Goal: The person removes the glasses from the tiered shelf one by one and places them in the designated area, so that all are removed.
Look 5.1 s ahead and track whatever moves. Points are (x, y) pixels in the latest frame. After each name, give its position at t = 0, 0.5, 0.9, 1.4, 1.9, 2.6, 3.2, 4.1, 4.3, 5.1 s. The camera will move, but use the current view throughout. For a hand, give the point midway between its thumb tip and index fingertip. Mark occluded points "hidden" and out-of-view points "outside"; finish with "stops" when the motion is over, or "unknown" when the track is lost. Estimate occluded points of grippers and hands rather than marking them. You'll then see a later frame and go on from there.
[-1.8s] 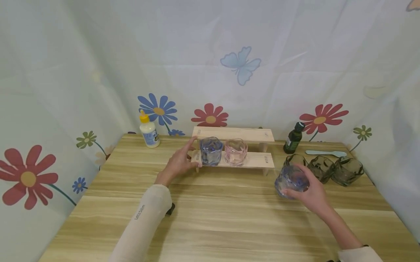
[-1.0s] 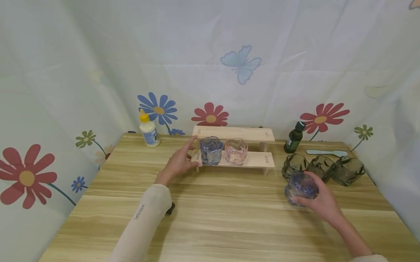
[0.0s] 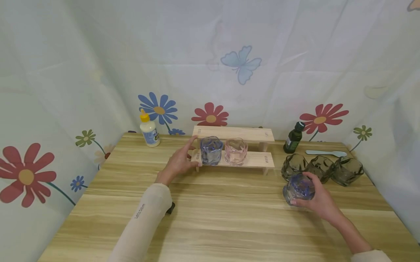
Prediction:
pink glass: (236, 151) (236, 151) (236, 151) (236, 151) (236, 151) (235, 151) (235, 152) (259, 149) (268, 150) (314, 163)
right hand: (291, 185) (298, 169) (279, 154) (252, 149) (235, 149) (227, 148) (226, 148) (249, 145) (259, 146) (301, 156)

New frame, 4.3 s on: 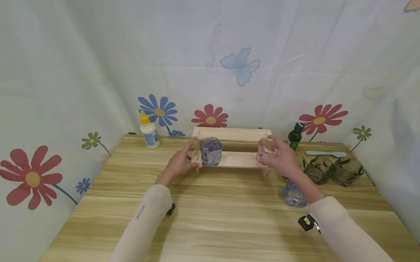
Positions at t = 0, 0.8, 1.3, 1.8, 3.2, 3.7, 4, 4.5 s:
pink glass: (268, 151) (314, 164) (328, 171) (334, 181) (326, 190) stops
right hand: (258, 147) (301, 157) (318, 166) (324, 175) (317, 187) (323, 181) (323, 167) (282, 148)

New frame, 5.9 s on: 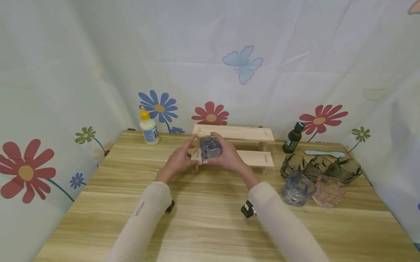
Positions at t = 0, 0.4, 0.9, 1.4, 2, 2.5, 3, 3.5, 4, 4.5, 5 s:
dark blue-gray glass: (211, 148) (209, 148) (210, 148) (222, 147) (246, 148) (280, 148) (317, 152) (349, 163) (364, 174) (364, 184) (357, 190)
right hand: (203, 147) (202, 146) (204, 146) (214, 144) (238, 143) (271, 142) (308, 145) (342, 154) (357, 166) (359, 174) (348, 180)

